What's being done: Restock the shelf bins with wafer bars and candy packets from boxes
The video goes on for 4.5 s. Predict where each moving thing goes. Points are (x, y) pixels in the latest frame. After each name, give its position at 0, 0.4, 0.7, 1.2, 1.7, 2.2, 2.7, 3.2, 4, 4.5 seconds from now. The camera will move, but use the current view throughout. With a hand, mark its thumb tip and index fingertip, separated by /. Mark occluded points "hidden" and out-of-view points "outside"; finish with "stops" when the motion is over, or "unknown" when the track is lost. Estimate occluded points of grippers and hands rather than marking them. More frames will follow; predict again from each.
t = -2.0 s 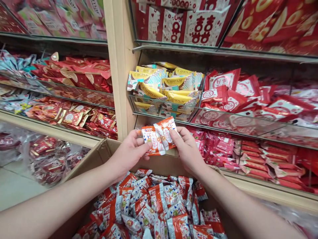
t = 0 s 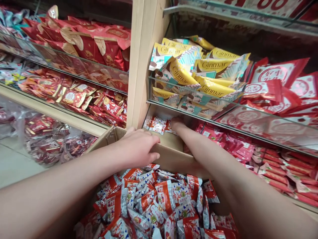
red and white candy packet: hidden hidden hidden hidden (157, 196) (184, 146) (176, 150) (181, 153) (191, 144) (178, 132)
left hand: (160, 153)/(158, 146) (159, 154)/(159, 146) (159, 154)/(159, 146) (160, 155)/(159, 144) (174, 141)/(176, 133) (192, 153)/(187, 143) (189, 145)/(179, 137) (184, 133)/(180, 136) (185, 152)/(187, 125) (183, 139)/(174, 128)

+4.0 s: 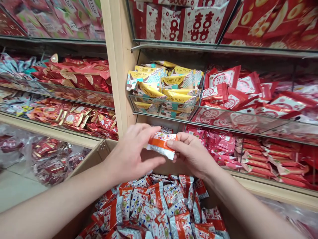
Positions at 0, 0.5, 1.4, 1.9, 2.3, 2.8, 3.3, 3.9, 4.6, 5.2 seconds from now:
red and white candy packet: (162, 144) (155, 136) (148, 133) (148, 131) (148, 134) (148, 139) (148, 137) (148, 133) (151, 132) (151, 132)
left hand: (159, 152)/(159, 130) (156, 142)/(153, 133) (149, 226)/(155, 222) (140, 226)/(149, 224) (141, 224)/(149, 220) (144, 227)/(147, 209) (143, 225)/(147, 207) (143, 223)/(145, 206) (139, 214)/(142, 204) (153, 205)/(156, 200)
right hand: (165, 143)/(171, 148) (162, 145)/(164, 142) (150, 135)/(152, 131) (149, 136)/(151, 129) unknown

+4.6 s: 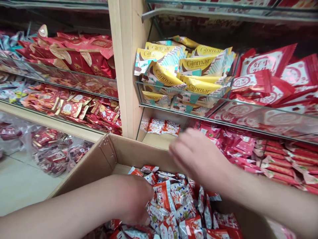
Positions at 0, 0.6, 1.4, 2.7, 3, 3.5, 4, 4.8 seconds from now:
red and white candy packet: hidden (167, 225) (190, 165) (180, 179) (180, 144) (169, 133) (169, 132) (168, 128)
left hand: (150, 225)/(150, 210) (168, 220)/(169, 210) (194, 179)/(189, 163) (187, 167)/(178, 170) (178, 197)/(178, 197) outside/(180, 238) outside/(173, 236) outside/(163, 232)
right hand: (168, 144)/(170, 147) outside/(165, 231) (201, 148)/(204, 161) (185, 181)/(185, 177) (187, 141)/(184, 141) (163, 133)/(165, 130) (166, 129)/(168, 127) (165, 130)/(168, 127)

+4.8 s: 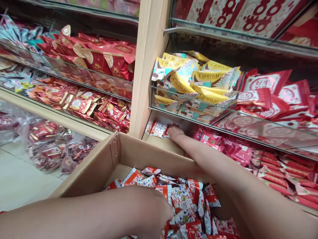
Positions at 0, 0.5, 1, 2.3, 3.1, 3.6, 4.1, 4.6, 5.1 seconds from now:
red and white candy packet: hidden hidden (163, 196) (184, 158) (172, 132) (169, 133) (169, 134) (172, 132) (172, 132)
left hand: outside/(166, 229) outside/(158, 217) (154, 207)/(157, 205) (190, 154)/(182, 150) (186, 221)/(186, 214) (173, 236)/(175, 227) outside/(165, 221) (157, 238)/(159, 217) (152, 197)/(156, 202)
right hand: (167, 133)/(169, 130) (172, 129)/(173, 129) (166, 207)/(168, 193) (198, 164)/(195, 157) (178, 134)/(176, 132) (165, 133)/(167, 131) (167, 133)/(168, 131) (173, 132)/(172, 133) (176, 206)/(175, 197)

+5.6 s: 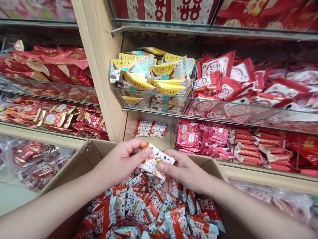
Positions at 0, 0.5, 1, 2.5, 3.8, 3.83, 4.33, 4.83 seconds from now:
red and white candy packet: (157, 161) (157, 158) (155, 157) (155, 158) (140, 131) stops
left hand: (153, 151)/(152, 157) (150, 147)/(149, 154) (150, 145)/(147, 153) (149, 143)/(146, 153) (152, 222)/(147, 225) (152, 222)/(146, 225) (149, 220)/(153, 222) (137, 226)/(139, 215)
right hand: (157, 165)/(159, 164) (160, 176)/(163, 156) (167, 151)/(167, 160) (166, 155)/(169, 155) (142, 136)/(145, 133) (142, 135)/(145, 133) (144, 137)/(144, 127) (142, 131)/(146, 128)

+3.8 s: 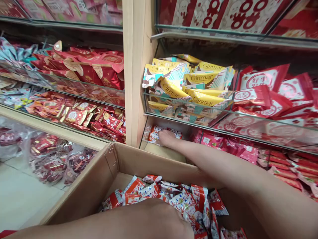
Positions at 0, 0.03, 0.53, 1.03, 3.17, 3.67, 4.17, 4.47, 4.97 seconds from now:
left hand: outside outside outside outside/(159, 236) outside/(165, 235) outside/(163, 228) (172, 191)/(177, 184) (177, 198)/(179, 162) (169, 194)/(175, 157)

